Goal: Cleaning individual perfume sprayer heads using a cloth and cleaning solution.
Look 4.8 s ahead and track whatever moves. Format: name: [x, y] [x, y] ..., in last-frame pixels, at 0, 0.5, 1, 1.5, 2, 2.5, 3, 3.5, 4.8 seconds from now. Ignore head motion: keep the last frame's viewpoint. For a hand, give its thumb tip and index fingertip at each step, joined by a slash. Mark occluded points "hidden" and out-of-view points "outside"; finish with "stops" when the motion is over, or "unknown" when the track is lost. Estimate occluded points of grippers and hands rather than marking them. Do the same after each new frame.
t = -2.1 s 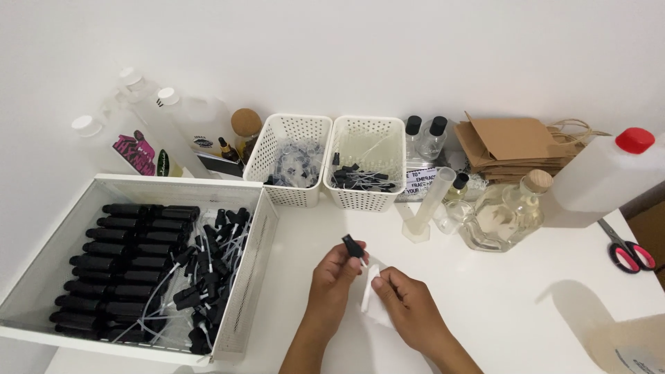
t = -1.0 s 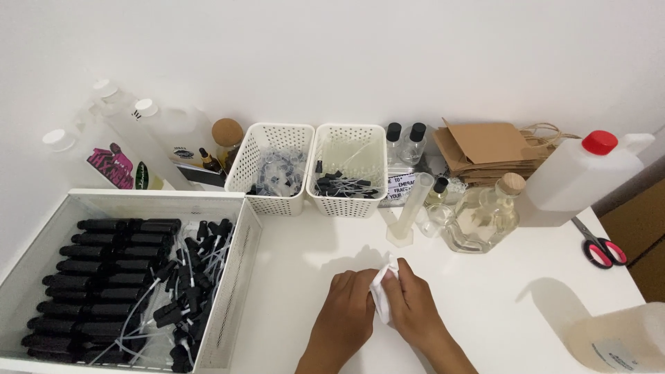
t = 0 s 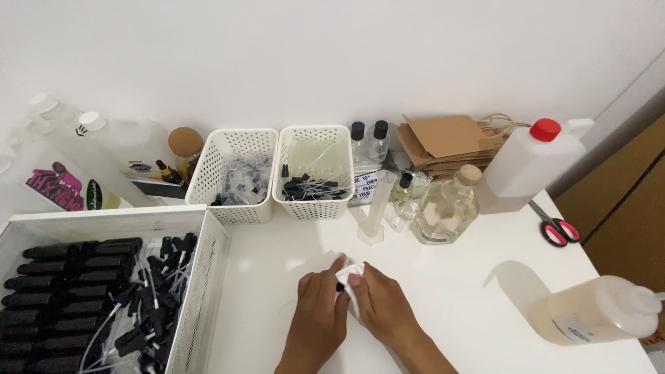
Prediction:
black sprayer head with dip tube: [340, 287] [329, 284] [318, 281] [319, 282] hidden hidden hidden hidden [337, 277]
translucent squeeze wash bottle: [590, 313] [590, 313] [590, 313] [532, 248] [496, 204] stops
left hand: [342, 292]/[342, 261] [312, 285]/[319, 263] [317, 286]/[324, 263] [315, 288]/[324, 264] [315, 287]/[323, 263] [312, 285]/[321, 263] [309, 284]/[318, 261] [321, 289]/[334, 271] [334, 288]/[336, 277]
right hand: [353, 275]/[359, 291] [400, 290]/[393, 269] [613, 330]/outside [500, 259]/[539, 223] [480, 231]/[503, 199] [463, 251]/[468, 247] [630, 271]/[653, 262] [352, 291]/[348, 271] [359, 264]/[351, 269]

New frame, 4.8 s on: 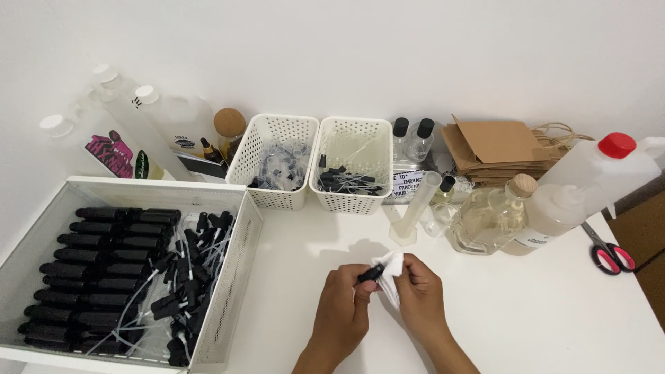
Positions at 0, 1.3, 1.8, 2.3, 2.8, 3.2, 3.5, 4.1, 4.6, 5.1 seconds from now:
black sprayer head with dip tube: [371, 273] [376, 277] [373, 272] [373, 278] [372, 281] [374, 275] [358, 265] [295, 248] [346, 265] [358, 271]
white cloth: [391, 274] [390, 287] [395, 273] [382, 281] [382, 282] [388, 274] [372, 287] [355, 302] [367, 279] [360, 291]
left hand: [367, 284]/[369, 273] [374, 282]/[370, 283] [365, 275]/[369, 272] [377, 288]/[364, 286] [371, 286]/[369, 280] [371, 285]/[370, 270] [352, 268]/[367, 259] [291, 254]/[303, 249] [342, 267]/[354, 250] [361, 274]/[364, 269]
right hand: [393, 263]/[384, 267] [387, 270]/[373, 276] [402, 261]/[383, 245] [387, 269]/[359, 267] [387, 268]/[391, 290] [402, 268]/[380, 256] [385, 276]/[364, 276] [357, 291]/[371, 313] [379, 268]/[371, 273] [394, 255]/[381, 251]

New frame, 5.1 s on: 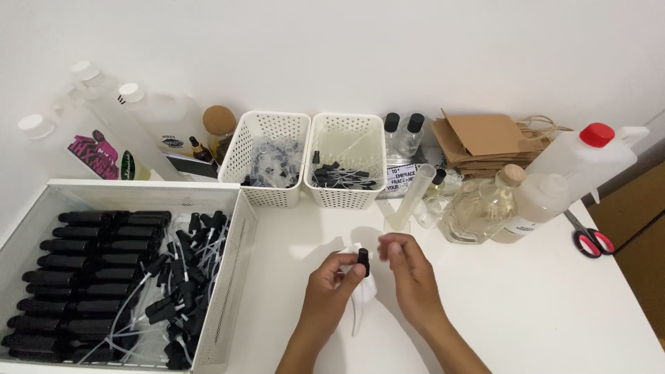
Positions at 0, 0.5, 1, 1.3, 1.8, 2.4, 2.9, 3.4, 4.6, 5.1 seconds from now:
black sprayer head with dip tube: [363, 262] [426, 263] [520, 271] [524, 265] [524, 260] [509, 261] [496, 251] stops
white cloth: [362, 283] [355, 281] [347, 276] [347, 277] [346, 277] [346, 278] [347, 278] [384, 290] [392, 277] [395, 274]
left hand: [362, 266]/[365, 262] [348, 260]/[358, 259] [334, 261]/[346, 253] [332, 260]/[344, 251] [333, 260]/[344, 252] [334, 260]/[345, 253] [333, 261]/[344, 253] [376, 280]/[392, 275] [301, 258]/[303, 238] [200, 285]/[177, 304]
right hand: [394, 246]/[381, 243] [428, 237]/[424, 246] [516, 272]/[525, 277] [520, 265]/[527, 272] [512, 256]/[529, 258] [503, 270]/[515, 264] [488, 257]/[503, 251] [389, 309]/[403, 281] [400, 261]/[391, 257] [405, 258]/[397, 260]

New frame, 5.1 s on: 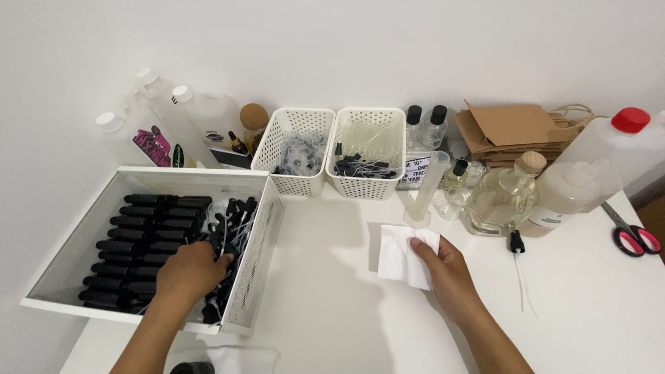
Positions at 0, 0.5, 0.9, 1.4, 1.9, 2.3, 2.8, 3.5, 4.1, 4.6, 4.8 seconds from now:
white cloth: [405, 256] [386, 262] [380, 262] [420, 230] [382, 271] [389, 273] [388, 270] [418, 279] hidden hidden hidden
black sprayer head with dip tube: hidden [333, 270] [362, 278] [370, 289] [373, 263] [388, 262] [383, 259] [376, 251] [522, 221] [524, 243] [524, 240]
left hand: [231, 256]/[212, 271] [351, 266]/[347, 253] [371, 269]/[367, 285] [382, 280]/[384, 293] [358, 252]/[372, 256] [382, 264]/[381, 260] [384, 268]/[382, 255] [375, 271]/[371, 254] [367, 282]/[376, 269] [231, 233]/[230, 219] [218, 244]/[216, 234]
right hand: [415, 241]/[408, 243] [397, 246]/[390, 246] [382, 253]/[383, 249] [429, 221]/[444, 215] [387, 264]/[385, 257] [406, 250]/[400, 271] [396, 259]/[394, 267] [422, 254]/[411, 250] [522, 232]/[523, 238] [528, 241]/[543, 249] [539, 244]/[550, 251]

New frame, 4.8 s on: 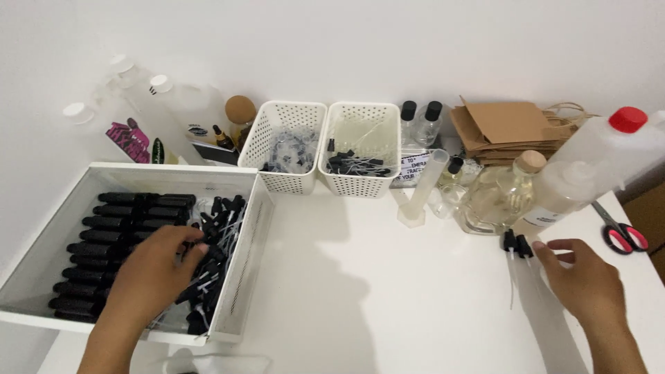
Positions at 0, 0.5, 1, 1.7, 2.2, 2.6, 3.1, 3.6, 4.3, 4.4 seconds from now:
white cloth: hidden [520, 289] [475, 268] [428, 203] [409, 215] [402, 229] [393, 242] [392, 243] [407, 222] [401, 228]
black sprayer head with dip tube: hidden hidden [196, 215] [357, 191] [382, 187] [383, 191] [388, 197] [345, 171] [361, 178] [381, 185]
left hand: [204, 248]/[202, 236] [211, 257]/[225, 249] [202, 226]/[204, 208] [359, 205]/[363, 186] [384, 194]/[388, 180] [383, 198]/[387, 185] [387, 206]/[395, 193] [345, 175]/[347, 166] [360, 184]/[365, 172] [379, 191]/[385, 177]
right hand: [537, 245]/[547, 251] [519, 263]/[507, 252] [476, 263]/[471, 240] [426, 196]/[425, 189] [412, 211]/[398, 211] [403, 218]/[418, 247] [397, 230]/[392, 236] [387, 230]/[389, 247] [413, 215]/[398, 211] [402, 222]/[386, 222]

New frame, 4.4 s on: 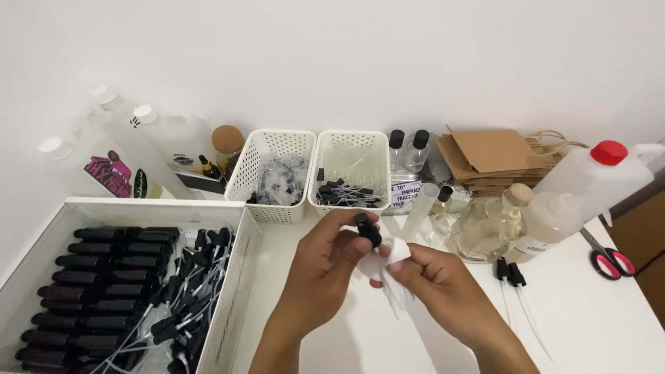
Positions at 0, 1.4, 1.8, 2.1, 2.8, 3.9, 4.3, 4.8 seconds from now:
white cloth: [391, 268] [414, 261] [421, 246] [423, 250] [435, 250] [428, 251] [437, 258] [428, 257]
black sprayer head with dip tube: [368, 231] [389, 262] [398, 258] [405, 254] [407, 255] [406, 251] [418, 266] [408, 259]
left hand: [366, 238]/[372, 220] [395, 268]/[382, 271] [395, 270]/[399, 284] [399, 263]/[395, 271] [397, 267]/[391, 265] [399, 268]/[392, 258] [414, 278]/[406, 275] [409, 271]/[399, 268]
right hand: [391, 263]/[375, 261] [412, 267]/[402, 260] [415, 250]/[417, 259] [421, 249]/[415, 237] [439, 243]/[429, 239] [423, 257]/[401, 224] [434, 252]/[421, 258] [426, 256]/[405, 245]

